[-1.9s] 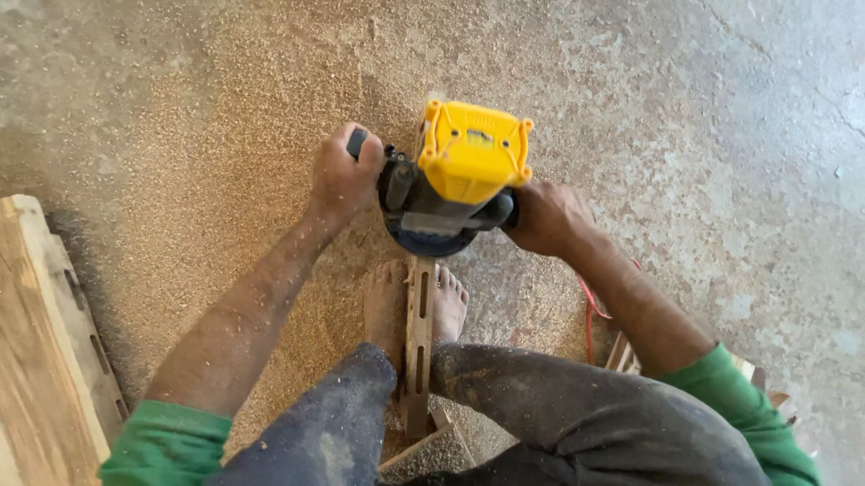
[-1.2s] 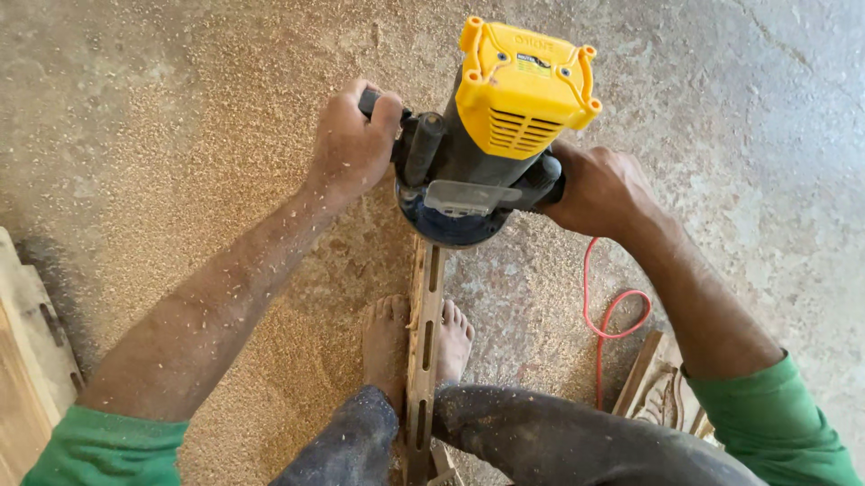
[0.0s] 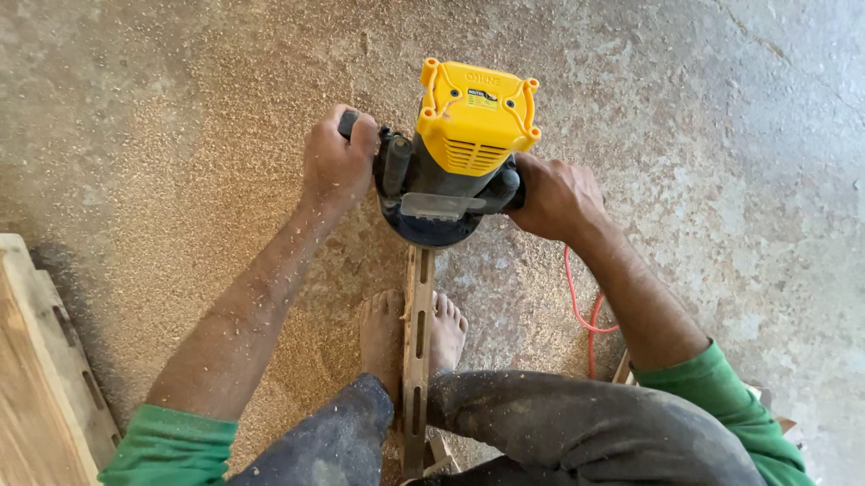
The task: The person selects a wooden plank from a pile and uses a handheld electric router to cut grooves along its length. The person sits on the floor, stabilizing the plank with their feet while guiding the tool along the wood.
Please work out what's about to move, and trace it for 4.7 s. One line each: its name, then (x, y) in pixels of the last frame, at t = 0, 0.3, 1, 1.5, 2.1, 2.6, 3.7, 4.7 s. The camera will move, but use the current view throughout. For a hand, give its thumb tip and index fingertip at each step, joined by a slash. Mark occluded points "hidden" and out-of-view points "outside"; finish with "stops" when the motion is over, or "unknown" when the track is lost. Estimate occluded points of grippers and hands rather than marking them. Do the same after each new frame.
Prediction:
yellow and black electric router: (457, 151) (455, 151) (452, 158) (453, 168) (448, 183) (451, 182) (454, 169) (456, 155)
left hand: (365, 118)/(366, 131) (367, 116)/(363, 126) (369, 117)/(368, 133) (368, 128)/(365, 136) (366, 141)/(364, 146) (366, 136)/(365, 142) (367, 126)/(363, 137) (370, 115)/(369, 130)
right hand: (494, 197)/(510, 178) (495, 197)/(512, 178) (499, 196)/(513, 185) (500, 201)/(515, 195) (498, 207)/(512, 194) (505, 212)/(513, 209) (501, 211)/(512, 205) (498, 203)/(515, 191)

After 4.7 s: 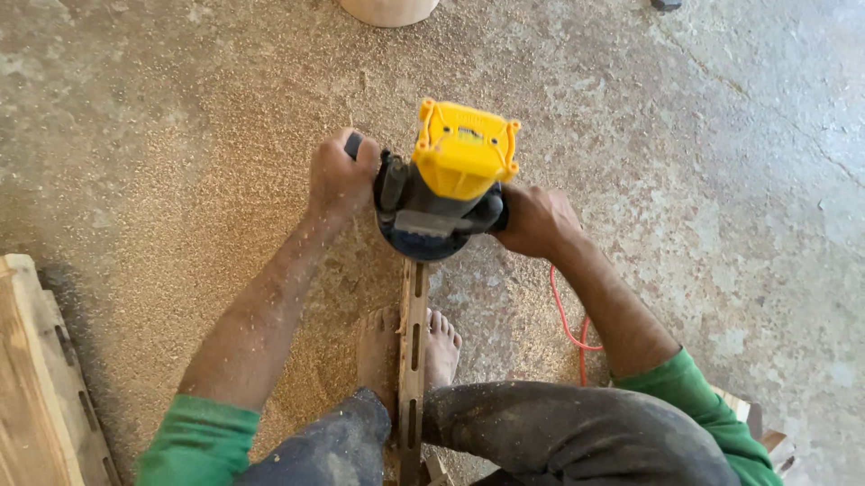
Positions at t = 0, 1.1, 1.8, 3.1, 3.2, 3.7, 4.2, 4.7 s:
yellow and black electric router: (446, 178) (445, 169) (445, 159) (443, 184) (442, 187) (442, 188) (445, 172) (448, 152)
left hand: (367, 143)/(366, 157) (368, 133)/(367, 150) (372, 117)/(367, 133) (370, 142)/(364, 153) (369, 145)/(364, 157) (370, 140)/(365, 152) (370, 131)/(368, 141) (372, 115)/(370, 129)
right hand: (486, 221)/(501, 211) (481, 218)/(501, 205) (483, 206)/(498, 190) (491, 212)/(499, 210) (493, 216)/(501, 213) (492, 211)/(499, 203) (489, 204)/(499, 199) (486, 197)/(502, 184)

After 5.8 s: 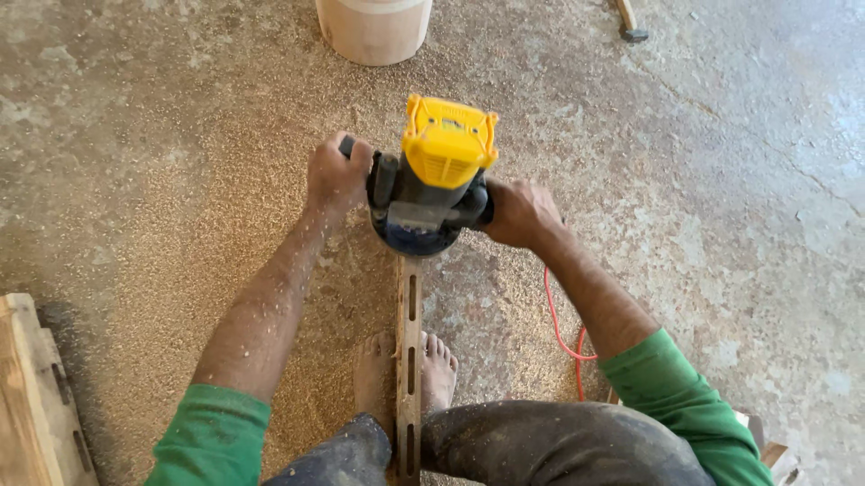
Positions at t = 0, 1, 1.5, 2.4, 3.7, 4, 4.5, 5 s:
yellow and black electric router: (432, 175) (430, 170) (429, 181) (433, 162) (429, 220) (432, 221) (432, 190) (428, 221)
left hand: (362, 140)/(359, 158) (360, 133)/(357, 152) (360, 146)/(358, 160) (366, 130)/(360, 146) (360, 180)/(356, 190) (360, 185)/(356, 194) (361, 147)/(357, 161) (359, 180)/(357, 191)
right hand: (462, 217)/(484, 203) (464, 213)/(483, 198) (466, 214)/(478, 203) (462, 213)/(481, 191) (472, 247)/(480, 235) (474, 252)/(486, 243) (470, 217)/(483, 213) (468, 246)/(480, 228)

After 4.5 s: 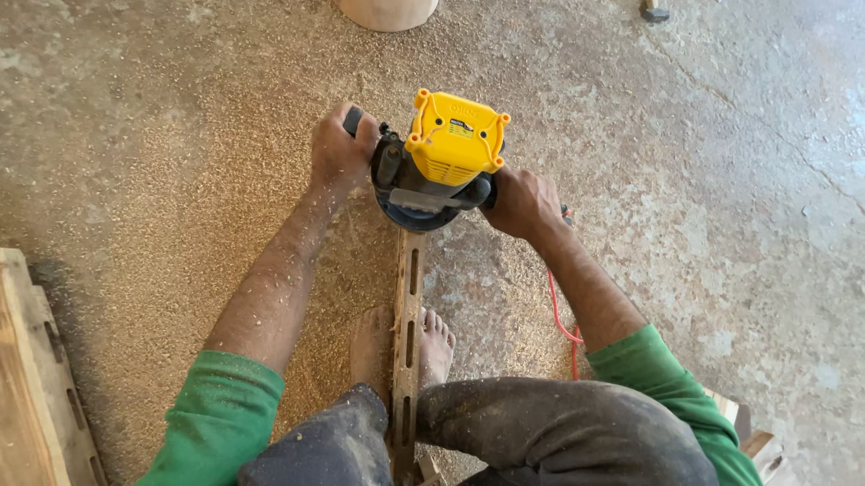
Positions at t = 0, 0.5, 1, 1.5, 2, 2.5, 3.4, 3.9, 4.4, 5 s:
yellow and black electric router: (439, 162) (434, 200) (436, 184) (437, 158) (437, 198) (443, 162) (608, 233) stops
pale wooden plank with slots: (407, 340) (407, 340) (407, 340) (407, 340) (407, 340) (407, 340) (407, 340) (406, 314) (392, 214) (360, 212)
left hand: (368, 113)/(363, 128) (365, 148)/(362, 160) (367, 136)/(364, 151) (369, 108)/(365, 119) (366, 145)/(364, 155) (375, 124)/(370, 147) (380, 263)/(375, 253) (431, 317)/(393, 247) (427, 232)/(370, 194) (352, 250)/(342, 250)
right hand: (477, 192)/(490, 190) (473, 222)/(486, 204) (475, 209)/(489, 188) (471, 179)/(485, 161) (467, 214)/(489, 193) (480, 205)/(488, 192) (593, 273)/(569, 261) (589, 258)/(561, 250) (584, 250)/(555, 246) (584, 254)/(558, 249)

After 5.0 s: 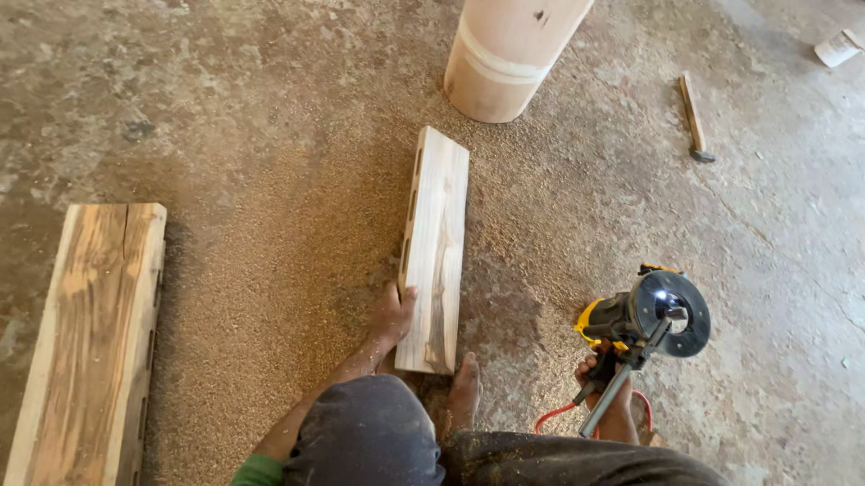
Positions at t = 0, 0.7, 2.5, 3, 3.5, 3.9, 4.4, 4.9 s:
pale wooden plank with slots: (435, 250) (361, 232) hidden hidden hidden (270, 255) stops
reddish-brown wooden plank: hidden hidden outside outside outside (650, 260) (522, 270) (499, 249)
left hand: (413, 284)/(400, 284) (328, 280)/(360, 285) unknown
right hand: (621, 337)/(597, 328) (620, 332)/(605, 325) outside outside outside (644, 238)/(658, 215) (510, 257)/(512, 245) (488, 301)/(480, 295)

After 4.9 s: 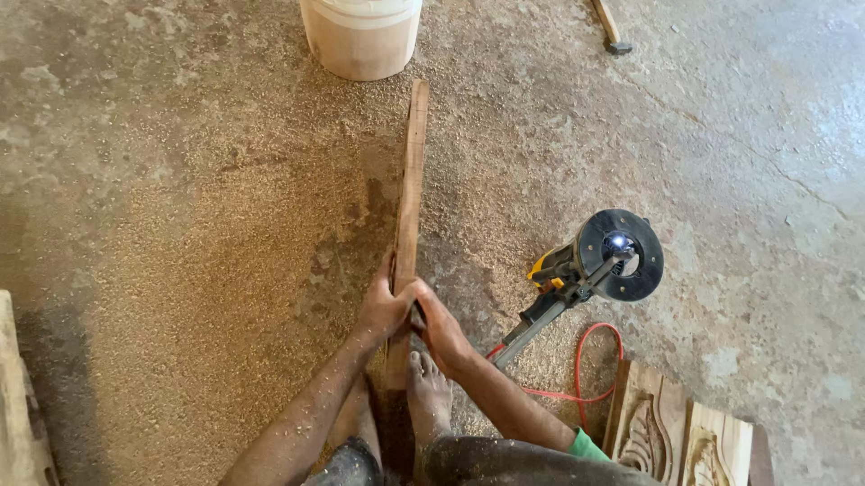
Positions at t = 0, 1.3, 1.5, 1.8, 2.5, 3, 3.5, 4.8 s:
yellow and black electric router: (599, 265) (598, 264) (599, 266) (595, 273) (451, 327) (421, 342) (411, 316) (417, 317)
reddish-brown wooden plank: (406, 243) (385, 260) stops
left hand: (418, 281)/(386, 249) (381, 296)/(349, 267) (327, 314)/(293, 293) (300, 322)/(268, 299) (359, 296)/(353, 274) (324, 326)/(321, 310) (329, 303)/(330, 283) (329, 298)/(331, 300)
right hand: (424, 289)/(417, 279) (571, 293)/(540, 280) (565, 288)/(540, 271) (564, 308)/(551, 302) (513, 346)/(520, 336) (483, 345)/(492, 335) (465, 344)/(478, 322) (465, 350)/(476, 320)

